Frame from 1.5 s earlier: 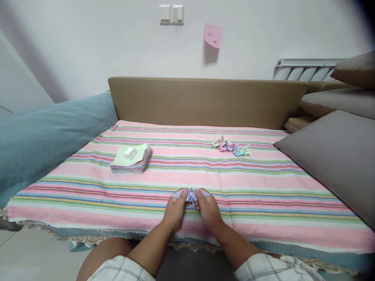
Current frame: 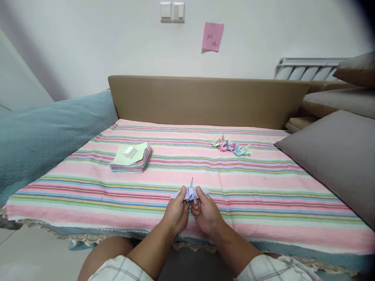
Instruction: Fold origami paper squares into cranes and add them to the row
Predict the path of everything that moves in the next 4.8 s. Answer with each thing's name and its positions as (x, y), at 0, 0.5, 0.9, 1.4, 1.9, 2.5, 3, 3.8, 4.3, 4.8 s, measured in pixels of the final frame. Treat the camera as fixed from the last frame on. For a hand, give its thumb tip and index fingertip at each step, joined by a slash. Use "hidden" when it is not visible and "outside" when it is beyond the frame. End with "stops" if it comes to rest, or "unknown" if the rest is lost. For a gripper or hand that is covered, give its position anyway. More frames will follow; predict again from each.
lavender paper crane: (192, 193) (192, 193) (193, 191) (194, 191) (193, 190) (195, 187) (196, 186) (229, 153) (230, 149) (230, 147)
left hand: (188, 185)/(193, 196) (189, 186)/(192, 192) (186, 186)/(189, 188) (184, 185)/(184, 188) (182, 186)/(182, 189) (188, 189)/(189, 193) (186, 188)/(191, 193) stops
right hand: (197, 186)/(195, 197) (197, 186)/(196, 194) (205, 182)/(202, 191) (207, 181)/(205, 188) (205, 182)/(206, 183) (201, 187)/(202, 185) (204, 185)/(203, 185) (231, 156)/(231, 159) (234, 152)/(234, 154) (234, 150)/(233, 153)

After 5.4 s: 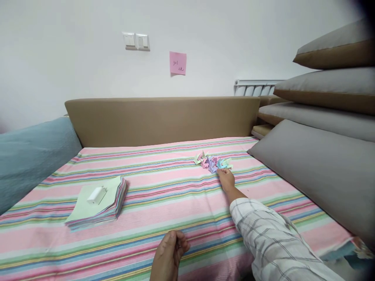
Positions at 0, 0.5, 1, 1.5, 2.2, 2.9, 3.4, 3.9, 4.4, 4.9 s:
pale green paper square: (98, 201) (98, 201) (98, 201) (98, 201) (98, 201) (101, 194) (101, 175) (102, 184) (104, 193) (175, 231)
left hand: (176, 231)/(182, 237) (179, 241)/(184, 245) (93, 213)/(97, 207) (102, 217)/(102, 205) (105, 218)/(103, 204) (100, 204)/(101, 208) (87, 184)/(93, 181) unknown

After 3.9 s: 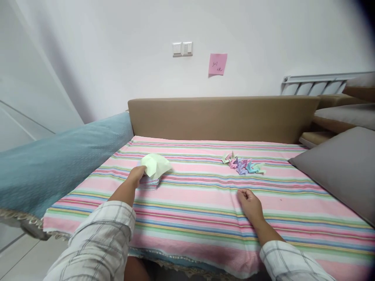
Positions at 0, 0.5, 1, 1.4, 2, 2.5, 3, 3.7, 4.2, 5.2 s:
pale green paper square: (152, 159) (153, 165) (201, 207) (209, 214) (209, 215) (209, 213) (209, 205) stops
right hand: (238, 192)/(238, 192) (239, 192)/(238, 192) (236, 209)/(232, 205) (223, 234)/(218, 211) (230, 218)/(222, 211) (231, 217)/(224, 213) (229, 214)/(227, 216) (227, 210)/(231, 217) stops

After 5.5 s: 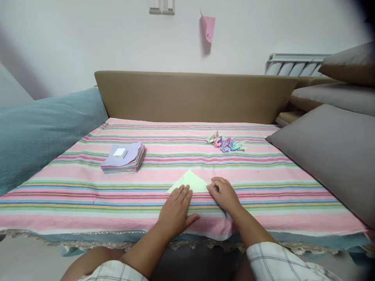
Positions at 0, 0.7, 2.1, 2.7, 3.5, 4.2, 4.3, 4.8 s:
left hand: (198, 217)/(194, 192) (198, 216)/(194, 191) (191, 205)/(192, 193) stops
right hand: (209, 186)/(211, 191) (208, 187)/(211, 192) (202, 197)/(192, 192) (203, 196)/(194, 194) (222, 189)/(215, 192) (202, 199)/(190, 194) stops

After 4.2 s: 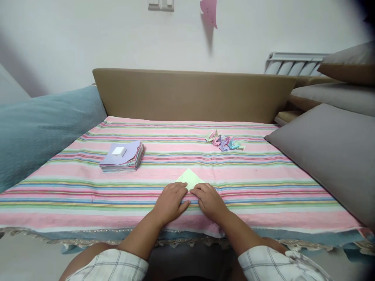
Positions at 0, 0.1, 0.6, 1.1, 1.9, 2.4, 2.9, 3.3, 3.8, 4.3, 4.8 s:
left hand: (188, 202)/(189, 194) (188, 202)/(189, 194) (189, 202)/(190, 195) (184, 198)/(182, 195) (160, 191)/(160, 197) (182, 200)/(187, 194) (182, 199)/(182, 195) (176, 196)/(173, 196) (165, 190)/(165, 191) (179, 201)/(188, 192) (168, 196)/(173, 196)

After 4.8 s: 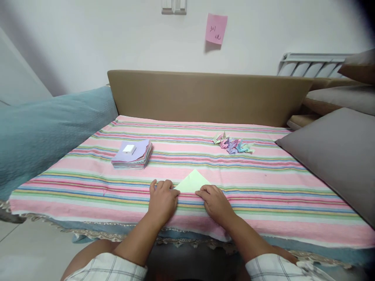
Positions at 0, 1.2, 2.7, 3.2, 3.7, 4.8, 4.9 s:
pale green paper square: (194, 183) (195, 183) (197, 186) (196, 186) (196, 193) (192, 183) (192, 182)
left hand: (175, 195)/(180, 195) (176, 191)/(177, 187) (196, 211)/(196, 215) (177, 193)/(182, 195) (174, 193)/(178, 195) (173, 190)/(171, 193) (172, 189)/(171, 192)
right hand: (207, 199)/(195, 194) (214, 192)/(212, 185) (213, 190)/(209, 188) (212, 191)/(210, 195) (220, 197)/(209, 189) (215, 194)/(211, 193) (214, 193)/(211, 194)

